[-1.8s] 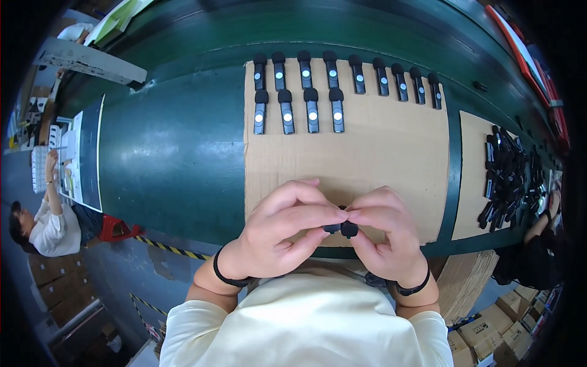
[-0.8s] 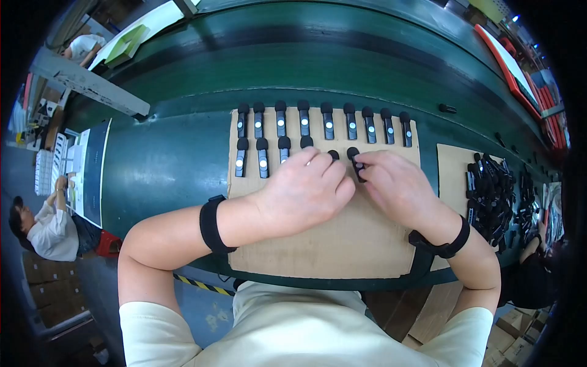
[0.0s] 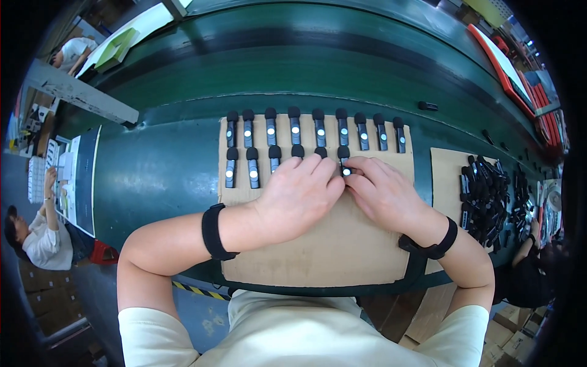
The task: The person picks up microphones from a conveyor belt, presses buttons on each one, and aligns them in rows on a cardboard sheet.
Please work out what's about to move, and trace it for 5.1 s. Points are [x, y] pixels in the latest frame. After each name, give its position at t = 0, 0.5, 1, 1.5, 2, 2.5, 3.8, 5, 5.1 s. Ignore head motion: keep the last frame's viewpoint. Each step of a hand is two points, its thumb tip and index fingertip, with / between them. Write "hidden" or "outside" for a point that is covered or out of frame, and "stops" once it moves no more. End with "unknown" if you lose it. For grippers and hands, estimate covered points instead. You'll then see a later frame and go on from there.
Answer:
black clip-on microphone: [321, 156] [319, 168] stops
black clip-on microphone: [427, 106] [417, 101] [413, 139] [311, 295] [304, 291] [308, 286] [386, 201] [362, 171] [362, 171]
black clip-on microphone: [487, 137] [487, 137] [487, 137] [487, 137] [487, 137] [487, 137] [487, 137] [425, 109] [423, 106]
left hand: [320, 196]/[328, 186] [312, 260]/[319, 246] [272, 270]/[271, 252] [312, 292]/[312, 271] [300, 287]/[301, 274] [308, 292]/[309, 267] [266, 268]/[264, 240] [202, 222]/[204, 211] [203, 232]/[203, 221]
right hand: [355, 191]/[351, 180] [422, 116]/[423, 102] [426, 150]/[427, 132] [328, 290]/[337, 273] [319, 290]/[325, 273] [323, 288]/[327, 273] [400, 209]/[398, 199] [431, 122]/[433, 113] [430, 112]/[432, 104]

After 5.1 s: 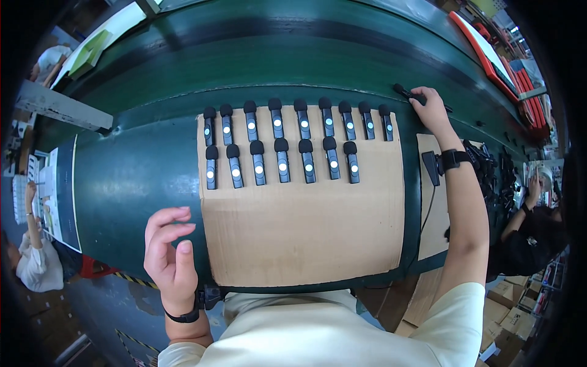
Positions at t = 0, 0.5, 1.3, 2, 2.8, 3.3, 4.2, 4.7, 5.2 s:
black clip-on microphone: [408, 94] [400, 208] [365, 312] [355, 301] [344, 304] [339, 305] [370, 266] [373, 171] [372, 161]
left hand: [190, 240]/[189, 228] [253, 280]/[245, 260] [328, 284]/[327, 280] [321, 283]/[322, 270] [321, 286]/[327, 273] [327, 292]/[330, 275] [291, 272]/[291, 260] unknown
right hand: [416, 99]/[418, 91] [408, 210]/[414, 191] [354, 268]/[358, 255] [365, 268]/[378, 244] [338, 283]/[347, 269] [334, 281]/[342, 272] [377, 259]/[379, 253] [384, 189]/[381, 182] [381, 183]/[379, 174]

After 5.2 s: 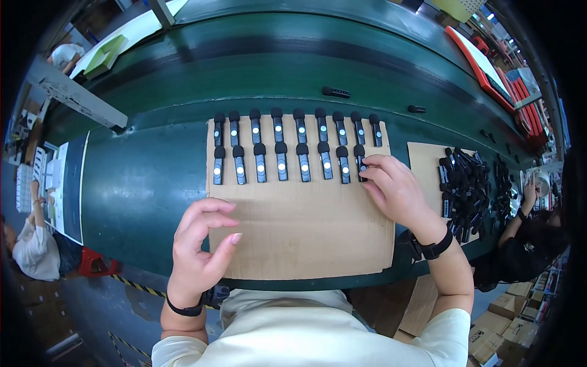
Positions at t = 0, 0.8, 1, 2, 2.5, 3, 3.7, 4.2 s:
black clip-on microphone: [336, 93] [336, 93] [309, 89] [360, 160] [317, 302] [305, 325] [352, 261] [380, 174]
black clip-on microphone: [416, 109] [405, 106] [400, 103] [423, 197] outside outside [369, 353] [391, 198]
right hand: [372, 186]/[369, 177] [413, 114]/[413, 105] [402, 107]/[399, 97] [388, 190]/[389, 158] [328, 305]/[338, 295] [319, 317]/[328, 308] [363, 265]/[361, 254] [390, 195]/[387, 180]

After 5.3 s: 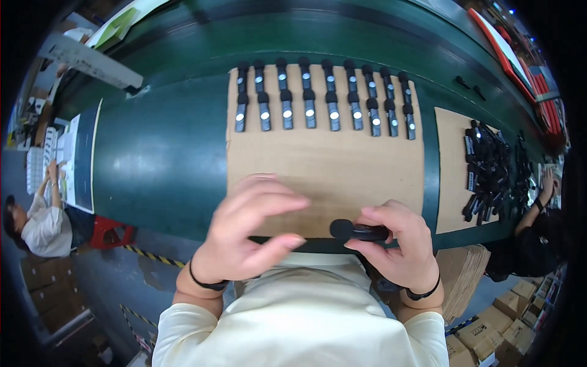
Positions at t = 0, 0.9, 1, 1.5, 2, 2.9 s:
black clip-on microphone: [360, 231] [319, 221] [318, 215] [322, 216] [260, 187] [240, 157]
left hand: [297, 232]/[297, 205] [307, 228]/[308, 209] [307, 226]/[306, 208] [312, 225]/[318, 201] [254, 200]/[258, 183] [238, 183]/[237, 164]
right hand: [353, 241]/[363, 213] [322, 227]/[324, 201] [324, 224]/[328, 197] [329, 226]/[334, 205] [329, 226]/[329, 203] [339, 214]/[335, 199]

